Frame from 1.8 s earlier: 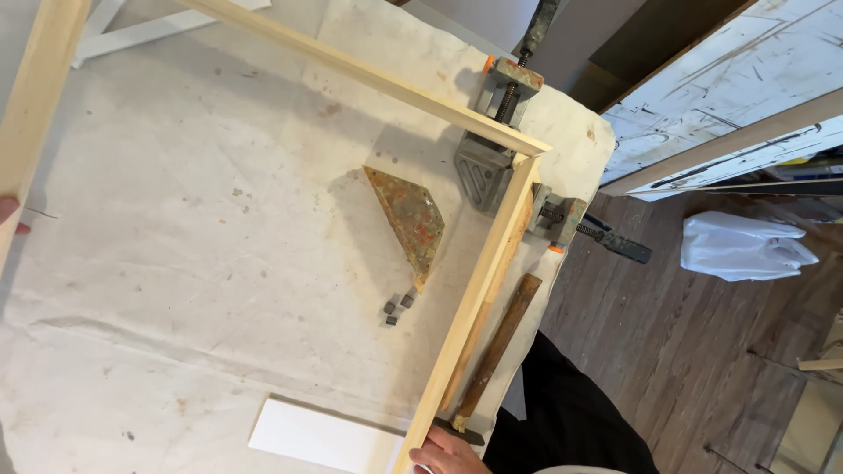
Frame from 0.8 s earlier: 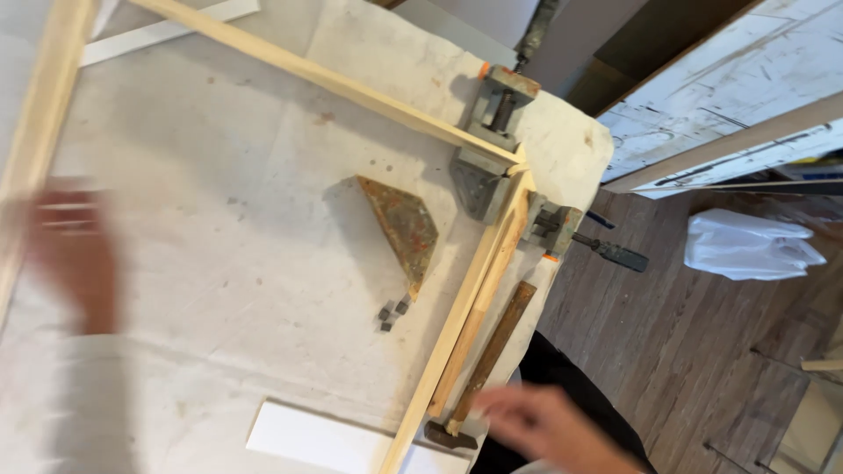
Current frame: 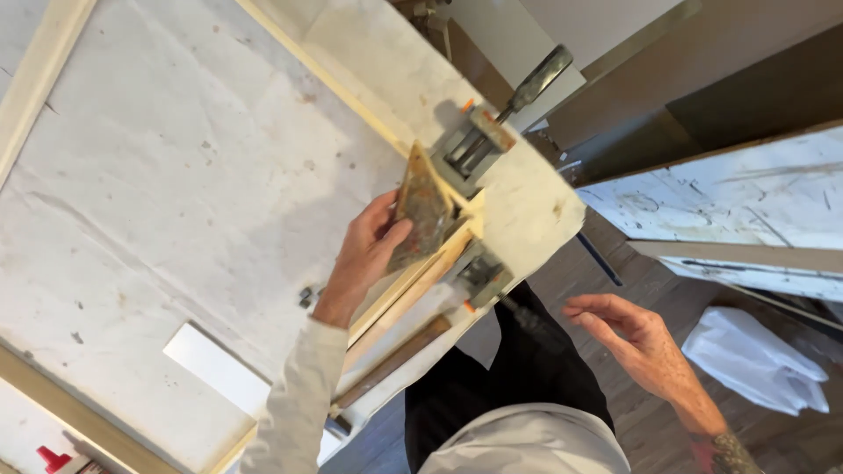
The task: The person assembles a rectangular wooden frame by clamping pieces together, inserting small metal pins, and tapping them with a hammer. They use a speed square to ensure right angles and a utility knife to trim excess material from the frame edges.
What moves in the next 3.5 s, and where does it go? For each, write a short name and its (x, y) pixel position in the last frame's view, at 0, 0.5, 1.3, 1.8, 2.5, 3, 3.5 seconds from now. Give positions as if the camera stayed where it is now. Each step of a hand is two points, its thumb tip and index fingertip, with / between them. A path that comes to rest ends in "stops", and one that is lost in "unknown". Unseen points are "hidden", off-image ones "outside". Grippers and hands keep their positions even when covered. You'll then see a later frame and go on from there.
short wooden strip: (406, 295) (406, 295) (406, 295) (401, 307) (432, 277) stops
left hand: (412, 222)/(414, 194) (411, 221)/(407, 201) (413, 235)/(385, 207) (400, 325)/(394, 307) (434, 277)/(448, 260) (447, 263)/(449, 258) (448, 262)/(449, 256)
right hand: (585, 319)/(568, 306) (604, 293)/(587, 286) (552, 321)/(537, 310) (546, 342)/(538, 314) (535, 354)/(542, 319) (545, 330)/(531, 337) (546, 329)/(534, 337)

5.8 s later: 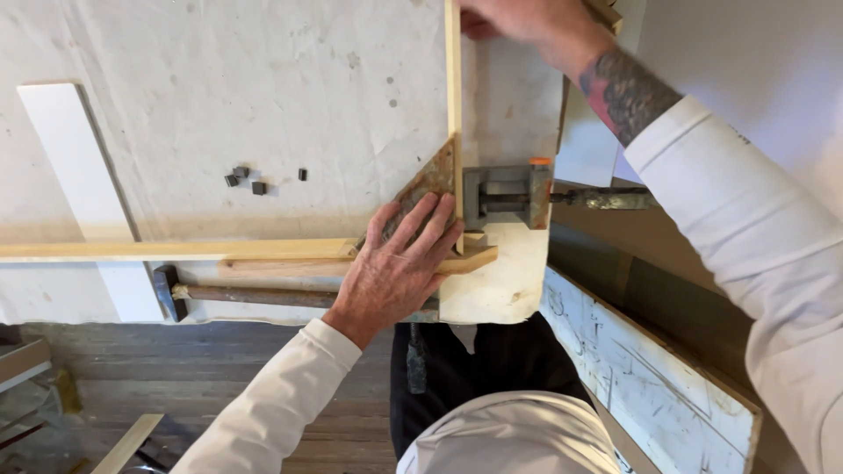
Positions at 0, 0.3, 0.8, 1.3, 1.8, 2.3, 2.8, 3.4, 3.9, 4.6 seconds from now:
short wooden strip: (345, 267) (339, 266) (343, 267) (340, 269) (342, 270) (340, 266) (333, 275) (449, 275) (448, 283) (373, 278)
black clamp screw handle: (416, 366) (416, 366) (416, 366) (416, 366) (416, 366) (416, 366) (416, 366) (418, 353) (430, 391) (430, 391)
black clamp screw handle: (614, 199) (614, 199) (605, 199) (615, 198) (617, 196) (591, 195) (589, 204) (570, 219) stops
left hand: (435, 259)/(459, 222) (425, 250)/(450, 218) (427, 256)/(454, 222) (430, 257)/(453, 225) (430, 255)/(454, 223) (430, 260)/(451, 223) (427, 273)/(447, 226) (438, 284)/(453, 234) (435, 288)/(453, 245) (314, 274)/(342, 253)
right hand: outside/(457, 3) (605, 226)/(617, 168) (633, 180)/(613, 173) (616, 176)/(618, 220) (612, 179)/(601, 219) (567, 211)/(587, 189) (564, 227)/(589, 191) (388, 351)/(407, 386) (398, 347)/(470, 345) (389, 293)/(465, 280)

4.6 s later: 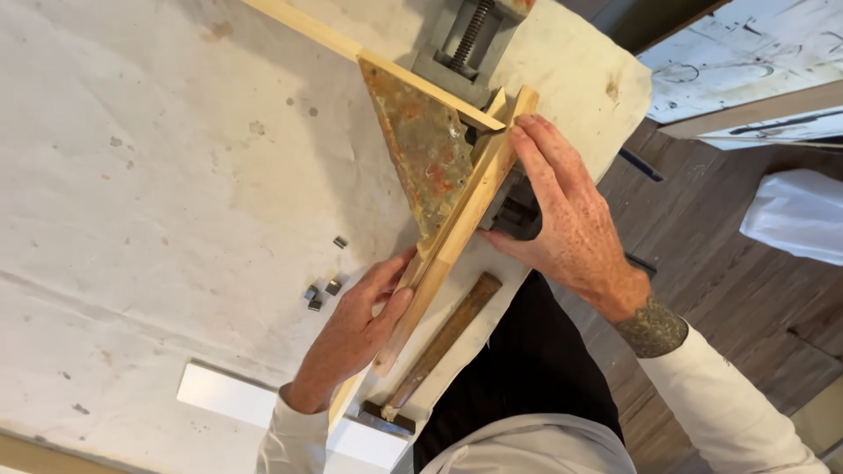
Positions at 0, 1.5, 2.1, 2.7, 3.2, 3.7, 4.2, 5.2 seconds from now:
short wooden strip: (454, 234) (452, 253) (448, 265) (446, 266) (445, 269) (446, 265) (446, 262) (445, 272)
left hand: (410, 287)/(416, 250) (416, 284)/(418, 255) (416, 283)/(426, 244) (432, 300)/(420, 260) (436, 296)/(420, 256) (437, 288)/(426, 254) (445, 268)/(428, 237) (420, 274)/(427, 251)
right hand: (485, 230)/(516, 129) (496, 213)/(496, 155) (492, 214)/(491, 156) (491, 215)/(495, 157) (493, 217)/(495, 159) (491, 222)/(491, 161) stops

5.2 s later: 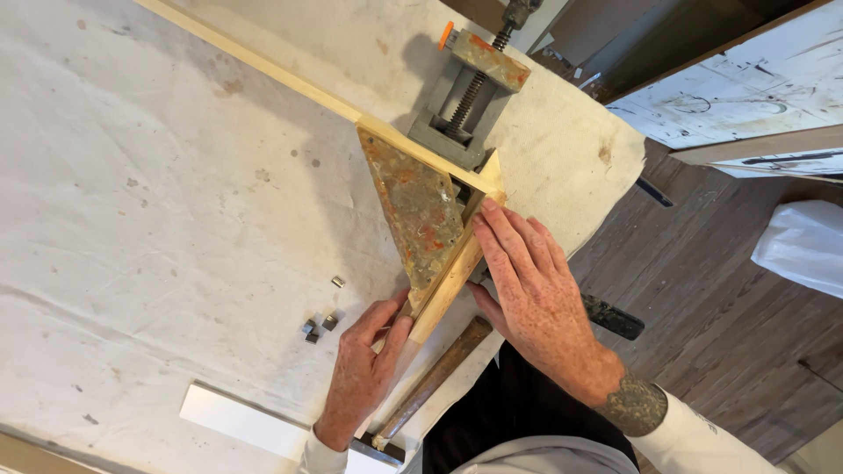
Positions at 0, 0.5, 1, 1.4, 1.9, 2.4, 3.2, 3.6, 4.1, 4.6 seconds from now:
short wooden strip: (429, 316) (427, 315) (428, 314) (429, 312) (431, 311) (431, 320) (419, 328) (425, 338) stops
black clamp screw handle: (614, 317) (614, 317) (602, 312) (596, 314) (582, 306) (600, 302) (606, 314) (606, 314) (609, 309) (602, 304)
left hand: (405, 317)/(415, 293) (403, 318)/(413, 292) (403, 317)/(411, 289) (404, 318)/(412, 291) (405, 319)/(415, 288) (404, 309)/(418, 286) (409, 318)/(412, 288) (445, 426)/(426, 396) (626, 328)/(604, 306) (634, 312)/(626, 301)
right hand: (471, 274)/(477, 222) (569, 333)/(593, 277) (607, 331)/(598, 294) (619, 315)/(588, 304) (559, 315)/(587, 314) (587, 339)/(624, 335) (545, 249)/(499, 182) (577, 219)/(534, 185) (532, 256)/(525, 149) (694, 118)/(649, 28)

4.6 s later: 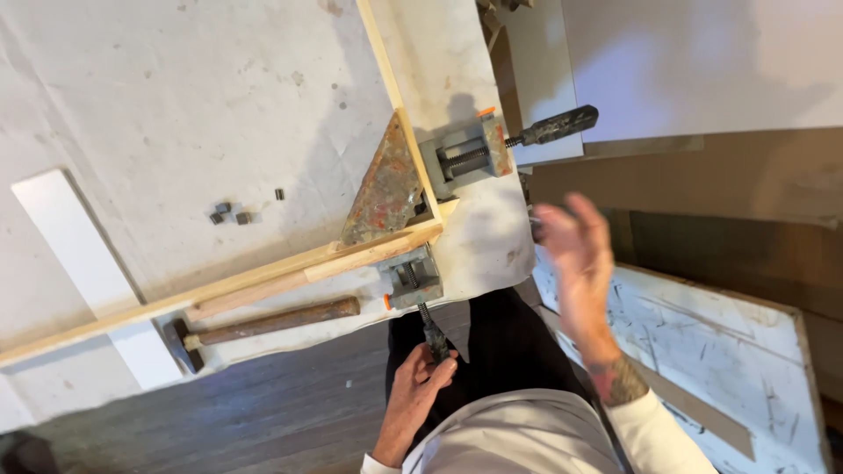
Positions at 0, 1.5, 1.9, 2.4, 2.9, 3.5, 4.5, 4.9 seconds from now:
black clamp screw handle: (436, 342) (416, 364) stops
small metal pin: (279, 194) (279, 194) (288, 259) (306, 397) outside outside outside outside
left hand: (451, 360)/(450, 353) (296, 272)/(296, 271) (283, 204)/(280, 208) (258, 438)/(268, 417) outside outside outside outside

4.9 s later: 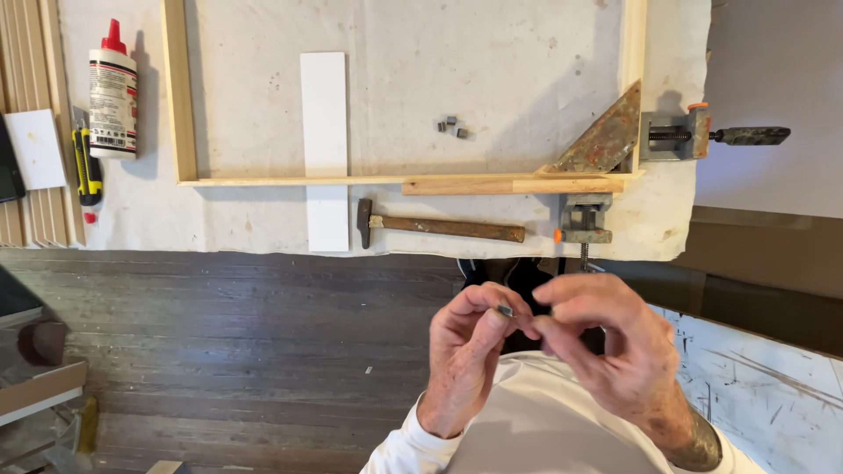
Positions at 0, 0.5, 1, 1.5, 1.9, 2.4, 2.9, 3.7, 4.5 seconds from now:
small metal pin: (506, 311) (503, 308) (497, 307) (513, 323) (524, 333) (473, 333) (429, 318) (647, 166) (640, 168)
wooden-handled hammer: (443, 228) (443, 228) (443, 228) (443, 228) (443, 228) (443, 228) (439, 228) (709, 98) (660, 112)
left hand: (499, 313)/(508, 312) (497, 312)/(500, 309) (492, 309)/(505, 318) (506, 324)/(513, 325) (516, 336)/(514, 333) (469, 333)/(469, 333) (430, 324)/(428, 321) (641, 173)/(647, 174) (634, 170)/(635, 177)
right hand: (547, 320)/(548, 313) (520, 305)/(520, 314) (541, 323)/(542, 338) (534, 341)/(528, 329) (531, 333)/(542, 335) (492, 328)/(487, 334) (460, 235)/(443, 218) (664, 175)/(686, 161) (643, 163)/(660, 156)

